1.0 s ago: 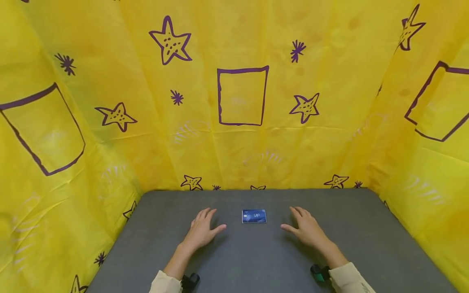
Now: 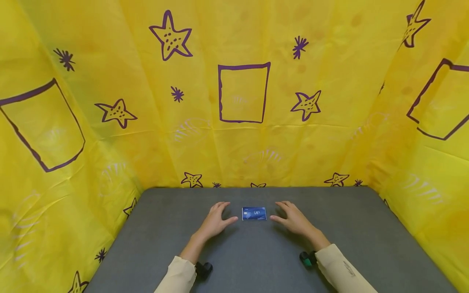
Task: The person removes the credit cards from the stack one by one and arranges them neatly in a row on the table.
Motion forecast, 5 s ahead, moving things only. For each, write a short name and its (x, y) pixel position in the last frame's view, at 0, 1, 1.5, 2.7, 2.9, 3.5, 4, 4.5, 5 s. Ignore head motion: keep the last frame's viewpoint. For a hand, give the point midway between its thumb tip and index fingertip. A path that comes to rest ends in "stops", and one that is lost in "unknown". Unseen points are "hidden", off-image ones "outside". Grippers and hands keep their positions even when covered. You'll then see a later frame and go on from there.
dark blue credit card: (254, 213) (254, 213) (254, 213) (254, 213) (254, 212) (252, 212) (247, 218) (234, 226) (213, 234)
left hand: (231, 212) (243, 213) (245, 215) (247, 215) (247, 215) (245, 215) (240, 220) (224, 229) (203, 239)
right hand: (271, 212) (261, 213) (257, 215) (256, 216) (256, 216) (255, 215) (251, 220) (237, 229) (218, 238)

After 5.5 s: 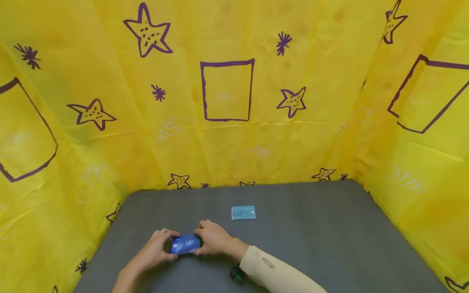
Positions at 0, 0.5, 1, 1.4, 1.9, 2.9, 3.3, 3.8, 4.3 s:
dark blue credit card: (185, 244) (167, 254) (163, 260) stops
left hand: (175, 250) (157, 261) (153, 265) (153, 265) (154, 263) (173, 237) (186, 230) (201, 223) (215, 217)
right hand: (190, 247) (172, 258) (168, 265) (168, 266) (167, 262) (187, 241) (199, 231) (216, 220) (233, 213)

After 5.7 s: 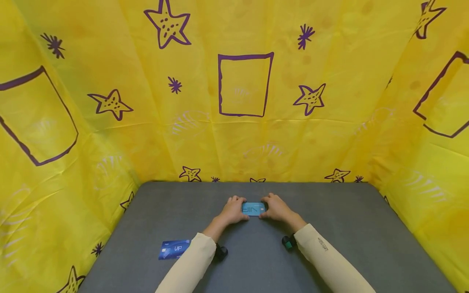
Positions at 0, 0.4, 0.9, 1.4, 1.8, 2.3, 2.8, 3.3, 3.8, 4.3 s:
light blue VIP card: (254, 209) (254, 210) (253, 210) (253, 209) (253, 207) (253, 205) (252, 204) (250, 204) (247, 205) (242, 209)
left hand: (245, 211) (246, 211) (246, 211) (246, 211) (245, 209) (245, 206) (244, 206) (242, 205) (237, 206) (233, 211)
right hand: (257, 212) (257, 212) (257, 212) (257, 211) (256, 209) (256, 207) (255, 206) (253, 206) (249, 206) (243, 211)

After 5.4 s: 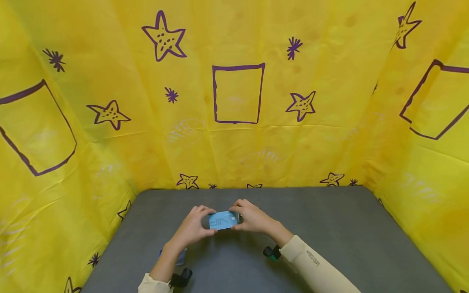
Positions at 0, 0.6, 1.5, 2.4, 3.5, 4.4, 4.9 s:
light blue VIP card: (223, 220) (216, 227) (208, 237) (203, 246) (198, 254) stops
left hand: (214, 225) (206, 231) (199, 243) (190, 255) (185, 261) stops
right hand: (228, 223) (220, 229) (212, 240) (206, 252) (202, 259) (201, 259) (204, 253)

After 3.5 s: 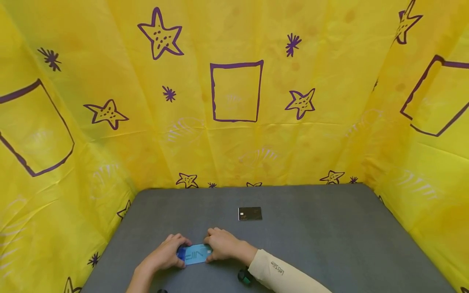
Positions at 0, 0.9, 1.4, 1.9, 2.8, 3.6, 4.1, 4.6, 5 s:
left hand: (185, 261) (185, 261) (184, 260) (190, 241) (210, 222) (225, 218) (230, 216) (238, 216) (241, 216)
right hand: (202, 258) (201, 258) (204, 252) (211, 242) (228, 223) (242, 215) (248, 213) (252, 213) (252, 215)

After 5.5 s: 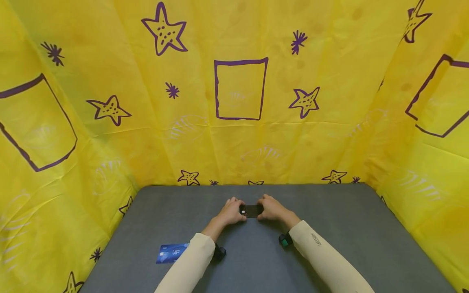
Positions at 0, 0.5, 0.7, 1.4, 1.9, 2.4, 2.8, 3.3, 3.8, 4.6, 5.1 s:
black credit card: (251, 211) (251, 210) (251, 210) (251, 208) (249, 203) (248, 201) (246, 201) (244, 204) (241, 209) (236, 222) (234, 232)
left hand: (244, 214) (243, 213) (243, 213) (243, 211) (242, 206) (240, 203) (238, 204) (234, 206) (231, 213) (226, 225) (222, 237)
right hand: (254, 214) (254, 214) (254, 214) (254, 211) (253, 206) (252, 203) (250, 203) (248, 205) (246, 211) (241, 224) (238, 234)

